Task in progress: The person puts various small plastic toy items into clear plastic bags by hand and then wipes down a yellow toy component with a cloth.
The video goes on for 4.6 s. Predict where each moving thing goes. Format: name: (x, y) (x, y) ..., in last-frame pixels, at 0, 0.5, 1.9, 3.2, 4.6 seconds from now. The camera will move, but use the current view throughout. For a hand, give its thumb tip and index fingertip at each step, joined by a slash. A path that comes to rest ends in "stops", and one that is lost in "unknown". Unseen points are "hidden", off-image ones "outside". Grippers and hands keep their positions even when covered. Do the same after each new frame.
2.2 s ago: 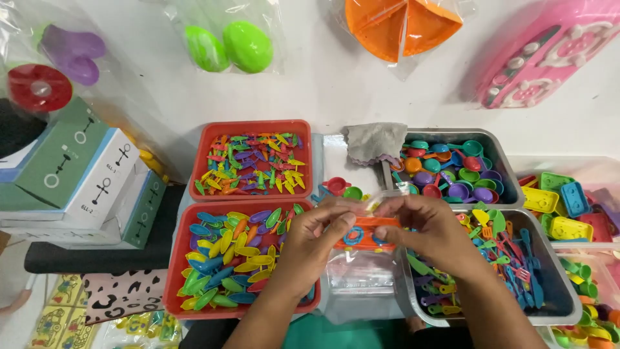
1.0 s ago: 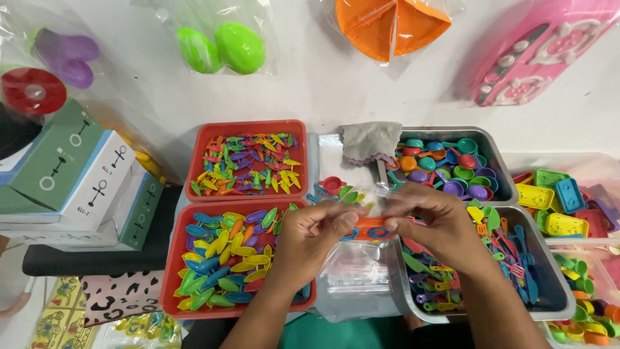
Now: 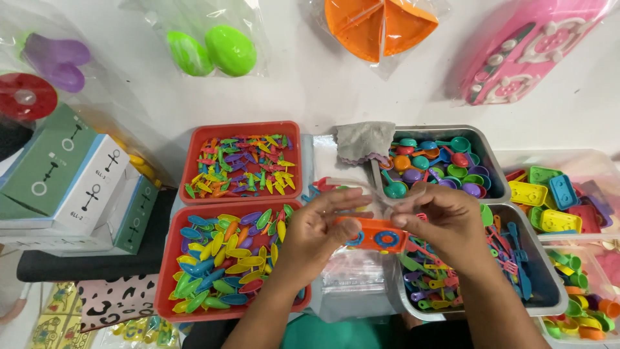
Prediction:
orange toy stove with blue burners: (372, 236) (391, 237) (374, 236) (372, 232) (372, 238)
clear plastic bag: (373, 211) (414, 199) (396, 189) (383, 187) (401, 180)
left hand: (358, 229)/(359, 195) (376, 259)/(381, 234) (366, 243)/(374, 222) (356, 229)/(362, 220) (369, 229)/(376, 225)
right hand: (397, 223)/(406, 214) (410, 207)/(410, 198) (398, 228)/(392, 204) (390, 234)/(390, 216) (371, 268)/(358, 222)

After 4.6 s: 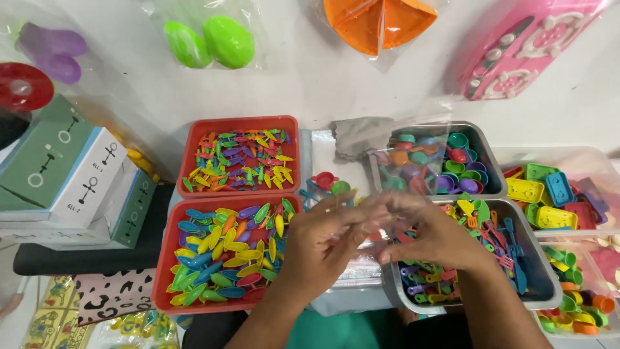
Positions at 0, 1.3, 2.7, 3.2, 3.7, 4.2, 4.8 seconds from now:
orange toy stove with blue burners: (372, 233) (367, 213) (356, 270) (345, 285) (338, 285) (334, 283) (340, 270)
clear plastic bag: (402, 174) (366, 173) (343, 209) (339, 235) (325, 241) (321, 233) (337, 230)
blue toy cutlery set: (312, 195) (312, 195) hidden hidden hidden (336, 182) (364, 221)
left hand: (369, 223)/(376, 220) (348, 197)/(364, 196) (332, 205)/(340, 185) (322, 207)/(333, 196) (311, 222)/(323, 209) (300, 211)/(312, 196) (335, 206)/(348, 197)
right hand: (370, 263)/(358, 216) (380, 237)/(374, 187) (369, 259)/(368, 251) (381, 218)/(372, 202) (327, 216)/(327, 210) (347, 184)/(342, 157) (373, 235)/(373, 223)

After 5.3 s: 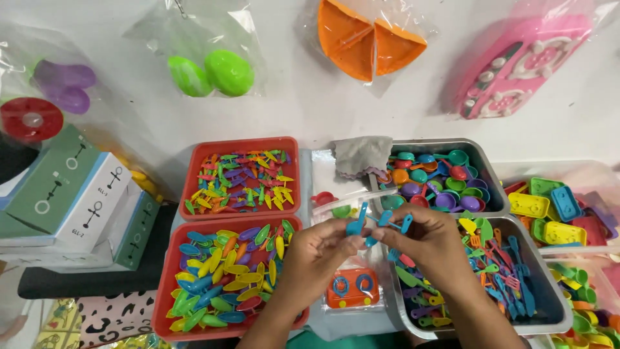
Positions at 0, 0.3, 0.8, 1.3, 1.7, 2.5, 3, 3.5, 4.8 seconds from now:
clear plastic bag: (352, 252) (357, 255) (353, 269) (352, 266) (357, 265) (351, 268) (352, 264) stops
blue toy cutlery set: (381, 228) (384, 237) (398, 214) (390, 217) (398, 210) (396, 239) (384, 224) (382, 223) (370, 224)
left hand: (358, 242)/(364, 229) (360, 249)/(364, 227) (361, 260)/(368, 241) (362, 267)/(369, 248) (368, 272)/(375, 248) (362, 268)/(370, 245) (365, 273)/(370, 246) (365, 275)/(364, 249) (361, 267)/(359, 257)
right hand: (379, 234)/(383, 229) (393, 235)/(391, 224) (419, 226)/(429, 208) (409, 225)/(425, 207) (416, 223)/(433, 204) (421, 244)/(436, 230) (406, 233)/(417, 213) (402, 227)/(408, 205) (391, 228)/(398, 206)

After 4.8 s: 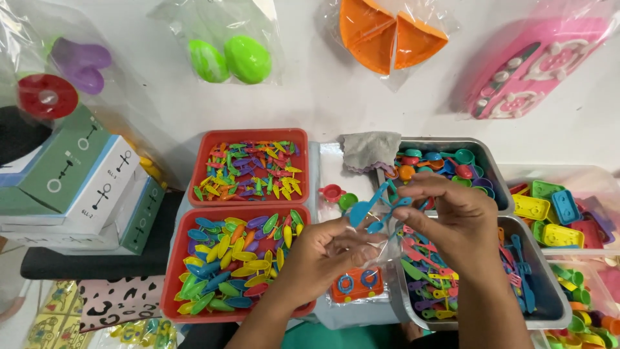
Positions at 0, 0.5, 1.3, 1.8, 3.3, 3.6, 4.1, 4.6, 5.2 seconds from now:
orange toy stove with blue burners: (356, 283) (356, 282) (355, 282) (363, 279) (371, 274) (370, 282) (373, 266) (371, 267) (368, 261)
clear plastic bag: (363, 252) (361, 253) (365, 245) (377, 242) (408, 192) (400, 192) (414, 185) (402, 212) (408, 210)
blue toy cutlery set: (382, 211) (374, 223) (370, 222) (390, 217) (387, 218) (371, 234) (375, 221) (377, 226) (378, 227)
left hand: (369, 255)/(366, 246) (367, 253)/(373, 227) (363, 244)/(366, 225) (376, 265)/(386, 248) (374, 292)/(390, 254) (366, 288)/(367, 276) (365, 286)/(365, 263) (366, 288)/(375, 256) (364, 279)/(363, 258)
right hand: (399, 218)/(408, 196) (384, 227)/(387, 203) (380, 238)/(372, 205) (405, 219)/(407, 210) (398, 215)/(393, 202) (385, 238)/(373, 214) (387, 219)/(386, 205) (406, 219)/(407, 207) (418, 220)/(411, 202)

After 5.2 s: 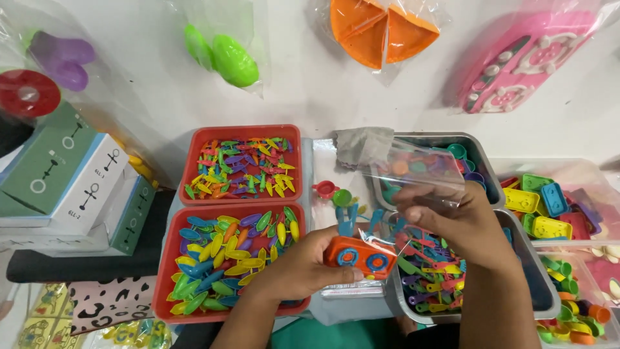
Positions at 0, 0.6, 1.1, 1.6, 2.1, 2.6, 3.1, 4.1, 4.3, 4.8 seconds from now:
orange toy stove with blue burners: (360, 258) (366, 254) (366, 253) (366, 247) (359, 242) (354, 283) (340, 287) (336, 286) (336, 284) (335, 280)
clear plastic bag: (399, 206) (404, 210) (401, 212) (398, 211) (381, 205) (346, 230) (333, 241) (330, 240) stops
blue toy cutlery set: (370, 224) (377, 222) (376, 223) (374, 221) (363, 220) (350, 268) (334, 270) (329, 267) stops
left hand: (356, 276)/(355, 255) (355, 276)/(366, 246) (364, 271)/(372, 233) (364, 266)/(364, 244) (357, 260)/(360, 229) (337, 231)/(342, 193) (322, 208)/(333, 196) (315, 211)/(328, 198) stops
right hand: (409, 216)/(403, 198) (409, 224)/(403, 186) (397, 215)/(396, 204) (401, 213)/(400, 200) (393, 217)/(384, 192) (374, 262)/(363, 258) (379, 212)/(374, 193) (355, 194)/(352, 188) (339, 201)/(342, 193) (355, 211)/(352, 211)

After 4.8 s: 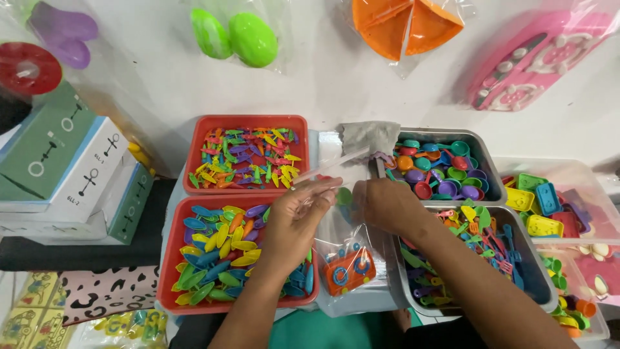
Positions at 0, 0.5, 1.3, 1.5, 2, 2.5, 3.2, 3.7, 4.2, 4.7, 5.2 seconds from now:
orange toy stove with blue burners: (350, 270) (348, 277) (348, 264) (352, 264) (356, 263) (357, 261) (359, 264) (364, 270) (379, 263) (374, 258) (382, 262)
clear plastic bag: (342, 228) (340, 232) (348, 226) (354, 233) (358, 235) (360, 233) (363, 233) (378, 231) (403, 207) (418, 187) (424, 179)
blue toy cutlery set: (342, 253) (341, 259) (342, 245) (346, 246) (353, 245) (353, 244) (355, 246) hidden hidden hidden (382, 245)
pair of blue toy corn cobs: (351, 214) (374, 204) (413, 186) (381, 199) (383, 199) (378, 204) (364, 209) (387, 209) (374, 221) (392, 193) (386, 208)
left hand: (333, 198)/(342, 186) (335, 200)/(342, 189) (349, 203)/(352, 189) (359, 214)/(361, 200) (370, 226)/(370, 216) (371, 225)/(371, 216) (369, 228)/(368, 222) (376, 251)/(382, 241) (386, 244)/(393, 245) (375, 246)/(388, 240) (387, 282)/(399, 233)
right hand: (363, 203)/(359, 203) (363, 207)/(360, 197) (425, 201)/(429, 181) (393, 211)/(397, 192) (396, 204)/(395, 191) (391, 212)/(387, 195) (377, 219)/(371, 186) (398, 223)/(403, 203) (475, 220)/(389, 151) (410, 204)/(403, 177) (400, 190)/(397, 181)

